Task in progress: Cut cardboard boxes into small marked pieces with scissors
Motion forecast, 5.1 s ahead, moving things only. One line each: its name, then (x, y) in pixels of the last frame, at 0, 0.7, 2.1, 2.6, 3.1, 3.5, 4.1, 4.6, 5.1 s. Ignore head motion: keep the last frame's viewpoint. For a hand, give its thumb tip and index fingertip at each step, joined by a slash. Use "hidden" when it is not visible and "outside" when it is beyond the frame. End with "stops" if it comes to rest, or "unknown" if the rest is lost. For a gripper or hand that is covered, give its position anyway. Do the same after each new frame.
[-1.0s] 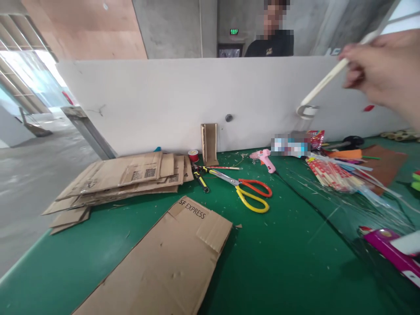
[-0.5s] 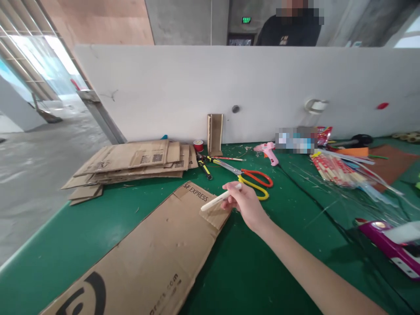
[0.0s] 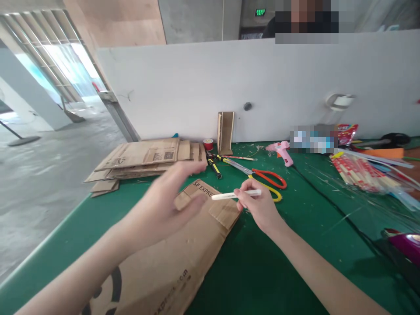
white marker pen: (236, 195) (220, 192) (244, 190) (251, 218) (240, 229) (241, 229) (242, 230) (243, 233) (256, 252)
large SF Express cardboard sheet: (167, 258) (167, 258) (166, 264) (171, 265) (172, 264) stops
small cardboard square: (224, 214) (224, 214) (237, 193) (239, 196) stops
right hand: (233, 189)/(242, 195) (223, 197)/(218, 197) (242, 197)/(239, 185) (236, 210)/(237, 220) (219, 227)/(229, 234) (220, 230)/(230, 236) (221, 232)/(231, 237) (222, 236)/(233, 242) (231, 250)/(240, 255)

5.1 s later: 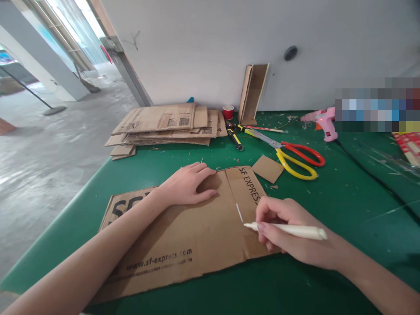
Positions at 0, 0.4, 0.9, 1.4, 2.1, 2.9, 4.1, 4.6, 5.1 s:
white marker pen: (286, 230) (281, 228) (279, 229) (279, 218) (260, 174) (260, 177) (264, 186) stops
large SF Express cardboard sheet: (192, 230) (192, 230) (191, 230) (191, 221) (188, 175) stops
left hand: (216, 193)/(215, 176) (216, 192)/(215, 176) (215, 191)/(214, 176) (214, 176)/(200, 172) (216, 146)/(206, 142) stops
right hand: (255, 224)/(265, 230) (253, 218)/(265, 230) (252, 221)/(265, 231) (251, 205)/(261, 215) (242, 172)/(251, 175) (240, 178)/(250, 181) (243, 183)/(253, 189) stops

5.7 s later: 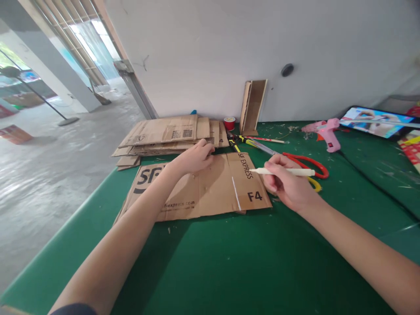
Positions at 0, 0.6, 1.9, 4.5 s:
white marker pen: (282, 171) (271, 173) (201, 124) hidden
large SF Express cardboard sheet: (194, 188) (195, 188) (195, 188) (177, 147)
scissors with red and yellow handles: (286, 163) (286, 163) (281, 157) (295, 179)
left hand: (212, 156)/(213, 153) (226, 173)/(234, 170) (192, 132)/(190, 134) (168, 89)/(160, 109)
right hand: (262, 164)/(271, 172) (256, 165)/(259, 174) (283, 168)/(286, 172) (295, 189)/(288, 185)

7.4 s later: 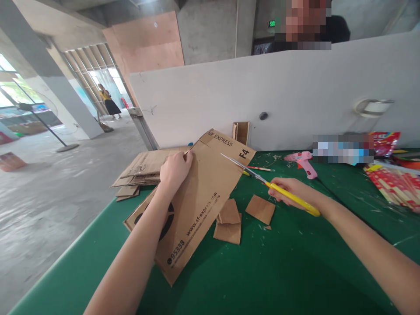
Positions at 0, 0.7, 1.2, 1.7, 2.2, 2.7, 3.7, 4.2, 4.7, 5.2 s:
right hand: (265, 192)/(273, 196) (265, 194)/(274, 195) (266, 194)/(277, 195) (268, 192)/(274, 197) (267, 191)/(278, 194) (266, 193)/(278, 197) stops

